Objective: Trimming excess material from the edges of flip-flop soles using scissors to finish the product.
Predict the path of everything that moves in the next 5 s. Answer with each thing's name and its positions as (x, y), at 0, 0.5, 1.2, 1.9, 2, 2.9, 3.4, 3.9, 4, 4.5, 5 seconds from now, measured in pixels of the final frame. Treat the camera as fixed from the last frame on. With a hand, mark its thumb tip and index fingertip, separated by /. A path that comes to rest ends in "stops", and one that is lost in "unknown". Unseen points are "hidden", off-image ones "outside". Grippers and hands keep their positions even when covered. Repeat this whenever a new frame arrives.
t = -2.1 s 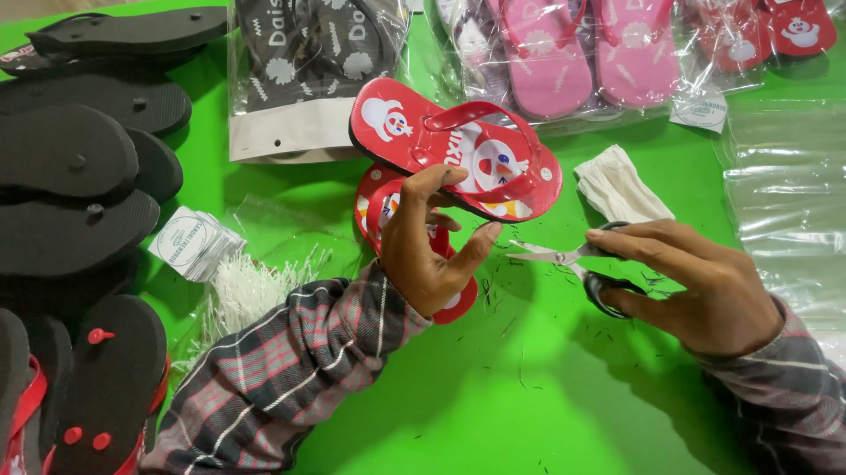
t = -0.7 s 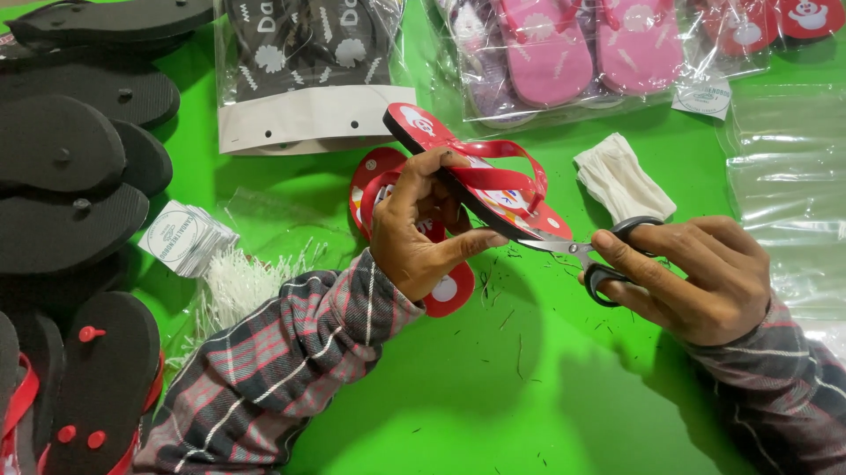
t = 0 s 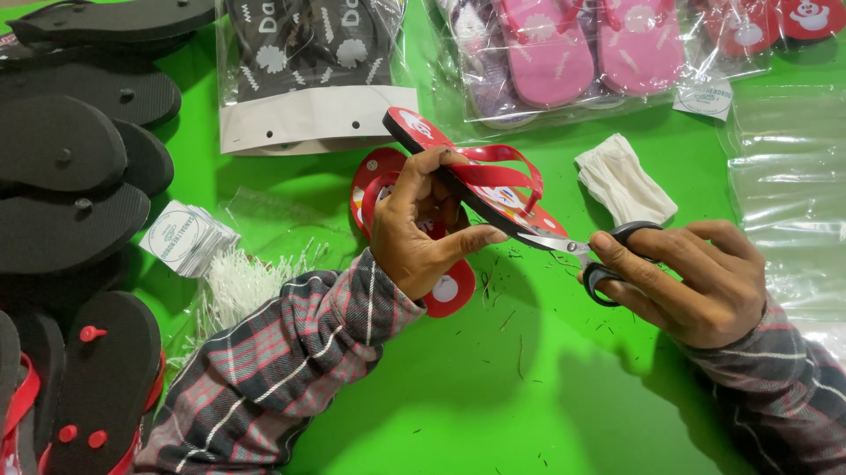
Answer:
black-handled scissors: (587, 253) (584, 257) (581, 260) (578, 261) (578, 261) (572, 264) stops
left hand: (502, 232)/(463, 168) (508, 241)/(468, 175) (508, 245)/(474, 177) (508, 246)/(467, 171) (506, 244)/(467, 172) (510, 244)/(474, 169) (512, 243)/(475, 171) (514, 249)/(477, 173) (513, 248)/(477, 172) (517, 255)/(479, 177) (519, 258)/(485, 180)
right hand: (599, 276)/(600, 238) (587, 277)/(596, 240) (585, 285)/(591, 245) (583, 286)/(589, 246) (582, 286)/(589, 246) (573, 288)/(584, 246) (572, 288)/(580, 247) stops

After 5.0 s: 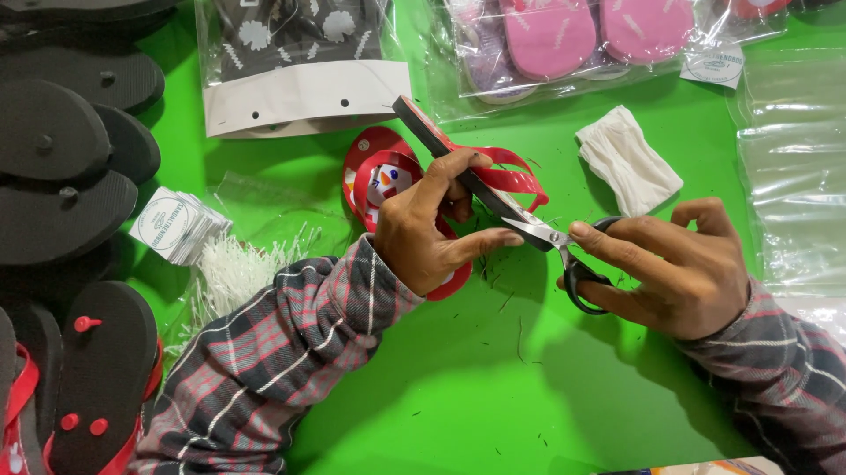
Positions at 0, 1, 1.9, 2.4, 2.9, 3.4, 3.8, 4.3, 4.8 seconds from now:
red snowman-print flip-flop: (473, 173) (474, 167) (477, 168) (480, 170) (482, 172) (482, 174) (491, 179) (508, 184) (501, 188)
left hand: (516, 240)/(480, 158) (525, 245)/(486, 170) (529, 251)/(494, 180) (534, 252)/(502, 185) (538, 254)/(508, 193) (537, 253)/(507, 187) (517, 226)/(401, 104) (530, 252)/(434, 102) (530, 256)/(453, 116)
right hand: (569, 267)/(575, 227) (569, 272)/(574, 232) (570, 272)/(576, 235) (573, 275)/(576, 236) (569, 276)/(575, 236) (573, 277)/(576, 235) (577, 269)/(589, 228) (576, 266)/(584, 230) (577, 280)/(589, 237)

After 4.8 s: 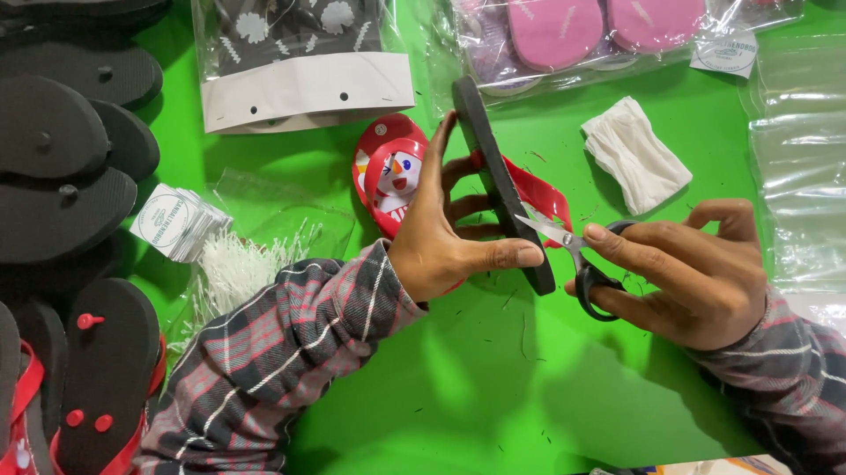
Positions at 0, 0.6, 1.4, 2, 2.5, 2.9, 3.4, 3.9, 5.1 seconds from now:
red snowman-print flip-flop: (504, 185) (479, 179) (482, 184) (486, 189) (489, 193) (487, 195) (492, 198) (496, 202) (502, 205)
black-handled scissors: (578, 248) (575, 255) (572, 259) (570, 259) (569, 260) (567, 260) (567, 263) stops
left hand: (533, 255)/(455, 110) (532, 259)/(419, 109) (538, 271)/(425, 117) (543, 273)/(433, 122) (546, 274)/(439, 126) (545, 281)/(439, 136) (549, 281)/(440, 137) (549, 285)/(447, 140) (548, 282)/(459, 154)
right hand: (582, 278)/(595, 234) (576, 283)/(590, 235) (576, 280)/(586, 240) (578, 277)/(585, 241) (575, 288)/(580, 243) (577, 287)/(582, 241) (576, 294)/(582, 245) (570, 290)/(579, 248) (574, 288)/(582, 253)

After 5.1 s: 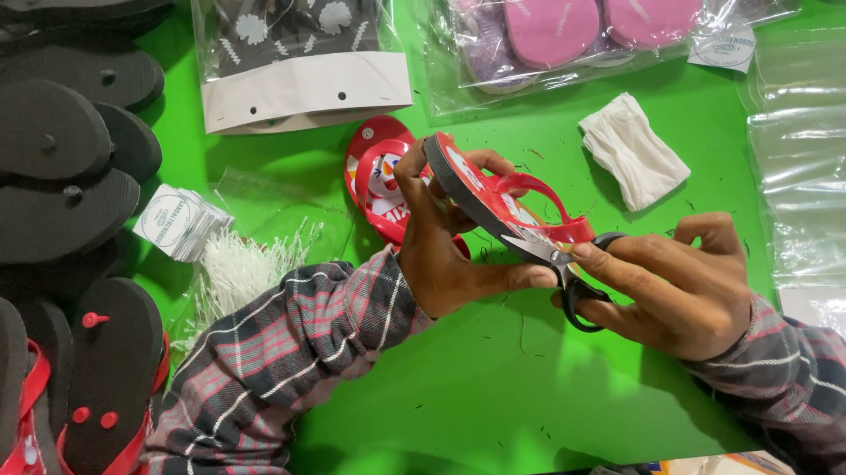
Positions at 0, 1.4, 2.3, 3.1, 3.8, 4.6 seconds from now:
red snowman-print flip-flop: (497, 202) (475, 152) stops
black-handled scissors: (564, 264) (576, 265) (580, 258) stops
left hand: (544, 278)/(454, 152) (492, 234)/(484, 140) (459, 195)/(434, 122) (469, 196)/(431, 109) (481, 202)/(434, 110) (487, 207)/(439, 110)
right hand: (571, 285)/(579, 250) (578, 296)/(592, 241) (590, 281)/(595, 237) (580, 281)/(595, 237) (575, 283)/(596, 239) (566, 284)/(593, 238)

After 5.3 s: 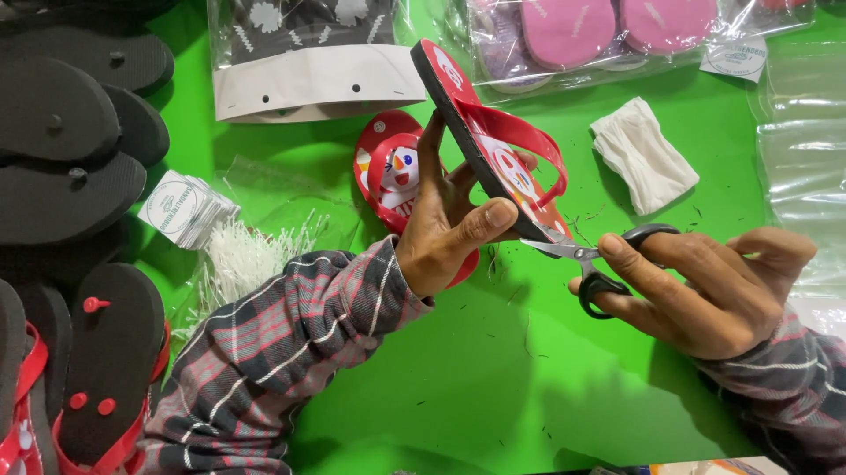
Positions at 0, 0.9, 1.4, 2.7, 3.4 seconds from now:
left hand: (505, 208)/(457, 106) (515, 218)/(448, 106) (520, 225)/(446, 109) (513, 221)/(485, 137) (515, 221)/(485, 138)

